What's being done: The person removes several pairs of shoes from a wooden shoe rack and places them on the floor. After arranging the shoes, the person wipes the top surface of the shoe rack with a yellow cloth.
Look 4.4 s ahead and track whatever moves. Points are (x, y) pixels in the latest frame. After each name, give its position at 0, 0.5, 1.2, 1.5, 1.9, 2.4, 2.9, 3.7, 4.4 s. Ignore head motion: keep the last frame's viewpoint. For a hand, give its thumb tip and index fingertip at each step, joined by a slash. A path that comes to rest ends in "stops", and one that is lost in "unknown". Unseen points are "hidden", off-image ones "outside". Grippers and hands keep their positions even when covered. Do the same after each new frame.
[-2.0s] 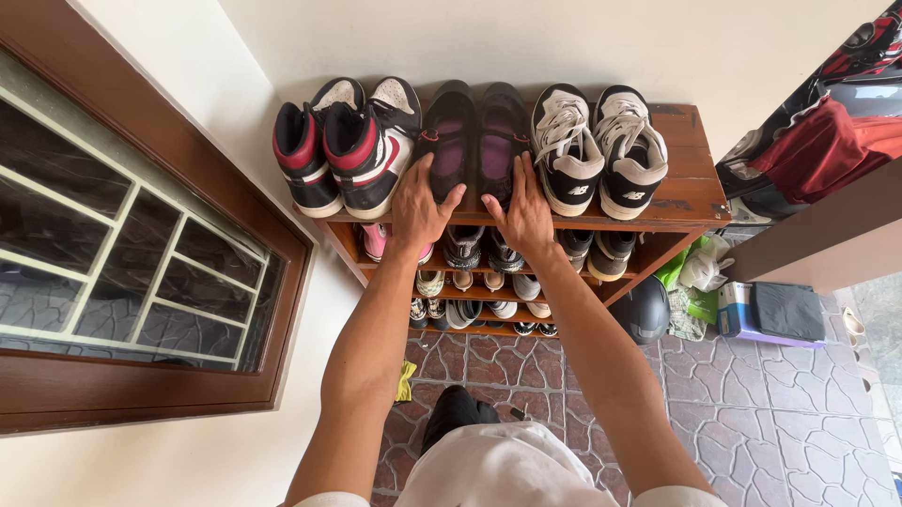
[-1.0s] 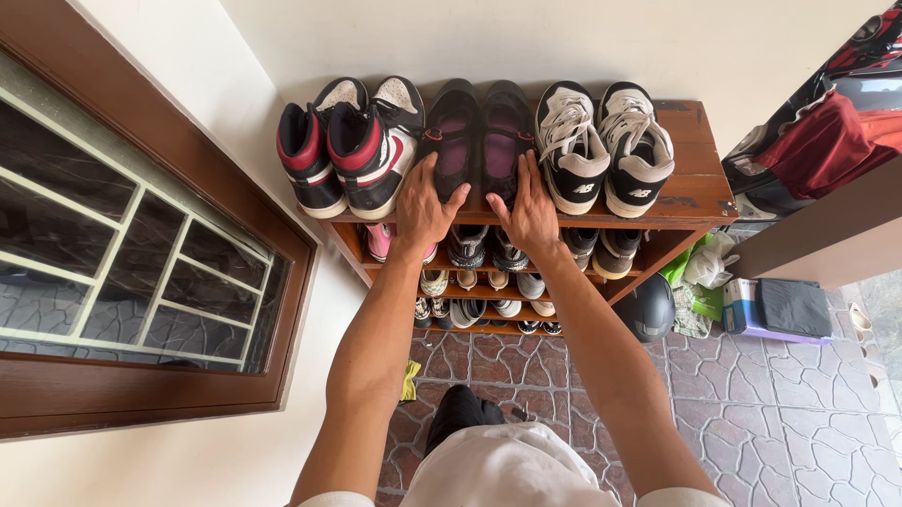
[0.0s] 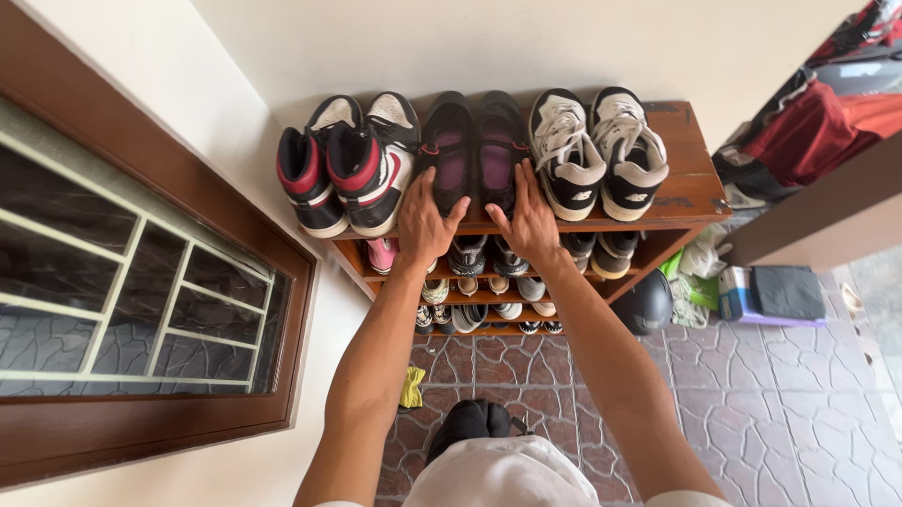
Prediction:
white and black sneaker: (626, 151) (626, 151) (626, 151) (625, 112) (630, 102) (684, 185) (729, 338) outside outside
left hand: (468, 196)/(429, 167) (463, 184)/(434, 161) (646, 185)/(620, 171) (637, 124)/(609, 133) (683, 125)/(633, 129) (737, 266)/(678, 212) (780, 419)/(739, 363) outside/(850, 384) outside/(892, 355)
right hand: (488, 206)/(522, 164) (548, 241)/(549, 218) (678, 146)/(665, 148) (661, 114)/(653, 118) (666, 129)/(653, 120) (738, 249)/(742, 187) (777, 413)/(781, 347) outside outside

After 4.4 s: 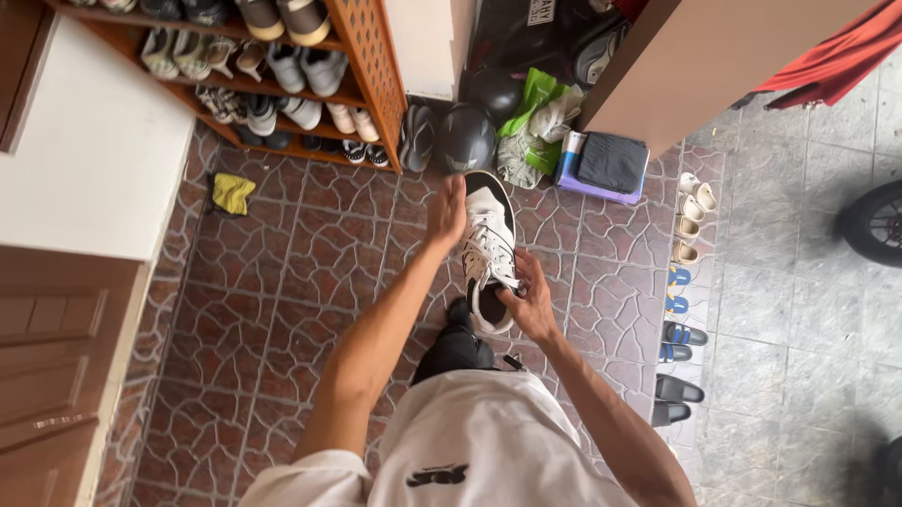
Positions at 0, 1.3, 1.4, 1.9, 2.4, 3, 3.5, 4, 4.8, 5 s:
white and black sneaker: (489, 251) (530, 257) (529, 255) (528, 266) (528, 271) (517, 259) stops
left hand: (459, 180)/(463, 186) (528, 269)/(517, 251) (531, 268)/(518, 249) (527, 280)/(518, 263) (529, 282)/(519, 267) (485, 282)/(462, 273) (417, 305)/(395, 296) (339, 326)/(332, 318) (179, 144)/(181, 138) (151, 78)/(156, 74)
right hand: (502, 298)/(515, 254) (539, 270)/(548, 249) (537, 269)/(548, 247) (534, 276)/(544, 258) (532, 280)/(544, 263) (537, 281)/(555, 260) (521, 275)/(529, 259) (447, 243)/(447, 232) (264, 33)/(261, 32) outside

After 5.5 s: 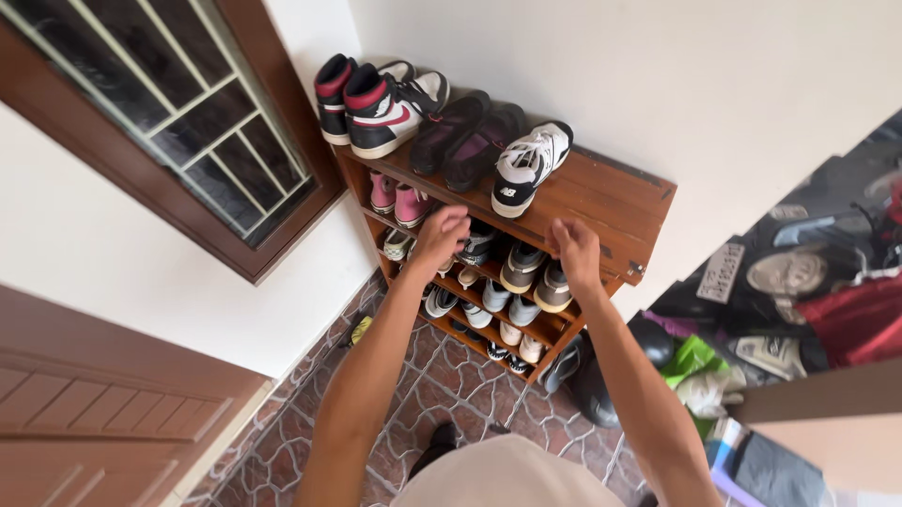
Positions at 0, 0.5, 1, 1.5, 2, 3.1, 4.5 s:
white and black sneaker: (530, 166) (520, 152) (522, 156) (527, 162) (547, 249) (577, 499) outside
left hand: (467, 222)/(465, 211) (490, 146)/(492, 151) (498, 150)/(504, 162) (483, 183)/(494, 169) (496, 277)/(511, 249) outside/(560, 500) outside
right hand: (559, 222)/(552, 227) (539, 156)/(536, 166) (526, 160)/(528, 173) (507, 193)/(524, 193) (515, 291)/(537, 283) outside outside

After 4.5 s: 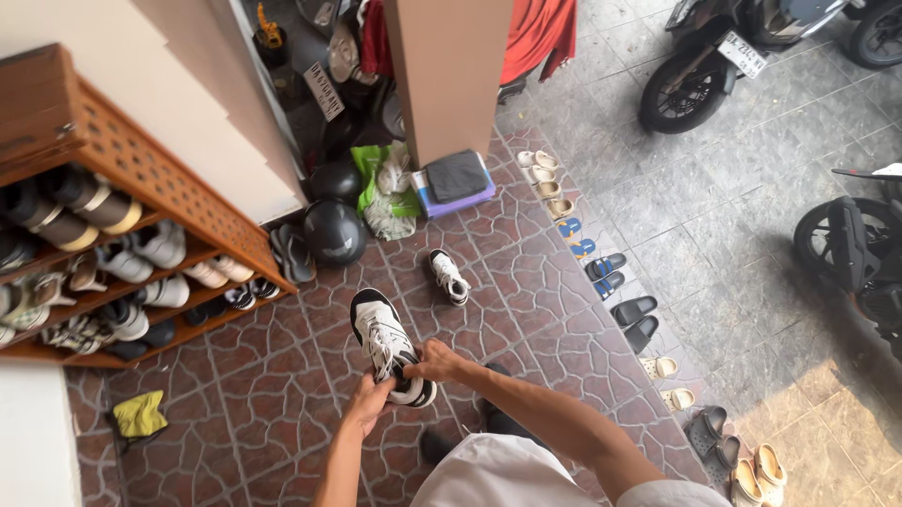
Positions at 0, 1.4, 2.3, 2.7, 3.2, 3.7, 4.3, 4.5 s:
white and black sneaker: (389, 344) (436, 302) (430, 300) (431, 300) (436, 294) stops
left hand: (393, 373)/(396, 367) (442, 314)/(433, 306) (435, 311)/(427, 306) (438, 311)/(423, 305) (426, 311)/(405, 310) (392, 362)/(391, 365) outside outside
right hand: (406, 369)/(414, 360) (449, 312)/(447, 305) (440, 306)/(443, 302) (441, 304)/(442, 295) (440, 302)/(440, 293) (450, 327)/(453, 321) (364, 337)/(360, 335) (294, 347)/(300, 351)

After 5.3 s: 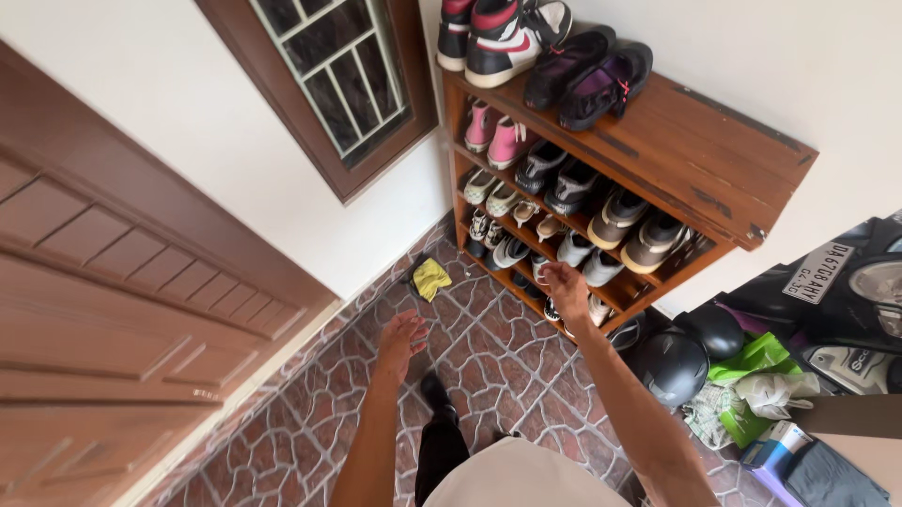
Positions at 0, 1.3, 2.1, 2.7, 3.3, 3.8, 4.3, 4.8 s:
black strap shoe with purple insole: (606, 86) (606, 86) (600, 91) (600, 93) (587, 104) (556, 126) (523, 215) (518, 312)
left hand: (414, 323)/(416, 316) (556, 108)/(560, 100) (569, 110)/(569, 102) (572, 104)/(576, 99) (557, 132)/(564, 120) (536, 140)/(542, 125) (494, 223)/(520, 213) (487, 308)/(517, 307)
right hand: (547, 273)/(543, 271) (600, 127)/(605, 128) (584, 106)/(608, 128) (593, 118)/(611, 131) (578, 135)/(604, 136) (548, 165)/(571, 160) (510, 255)/(535, 252) (496, 342)/(529, 356)

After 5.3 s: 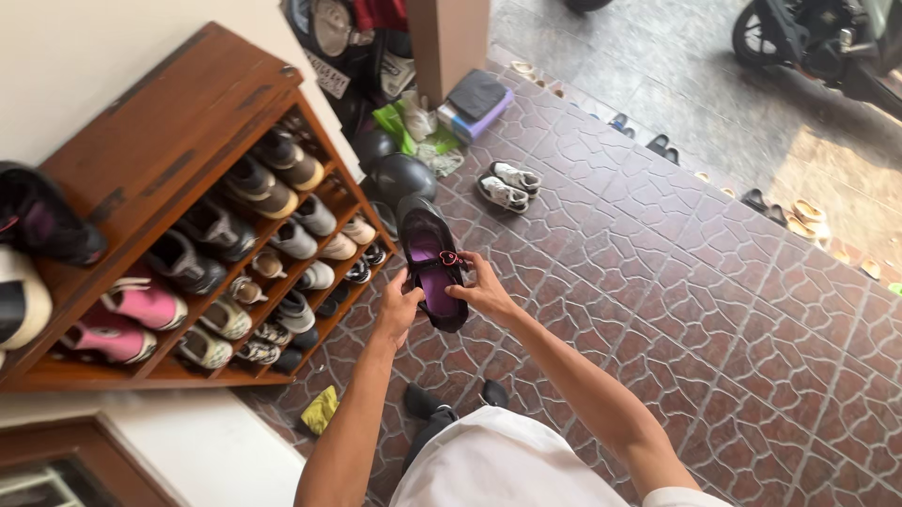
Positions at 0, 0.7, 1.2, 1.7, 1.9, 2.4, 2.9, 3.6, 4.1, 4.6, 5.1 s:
black strap shoe with purple insole: (433, 263) (548, 229) (536, 177) (501, 121) (493, 115) (502, 108) (516, 123) (503, 161) (490, 197) (487, 205) (488, 206)
left hand: (424, 292)/(425, 264) (539, 254)/(541, 230) (530, 190)/(531, 175) (496, 137)/(495, 124) (491, 129)/(489, 115) (511, 123)/(492, 116) (528, 139)/(500, 139) (512, 180)/(497, 175) (496, 211)/(484, 207) (490, 219)/(479, 213) (493, 224)/(481, 219)
right hand: (449, 291)/(459, 253) (562, 259)/(568, 226) (548, 203)/(552, 174) (520, 149)/(517, 125) (515, 141)/(508, 119) (532, 117)/(513, 99) (546, 122)/(523, 107) (528, 168)/(515, 154) (508, 199)/(500, 190) (505, 206)/(498, 195) (504, 200)/(503, 197)

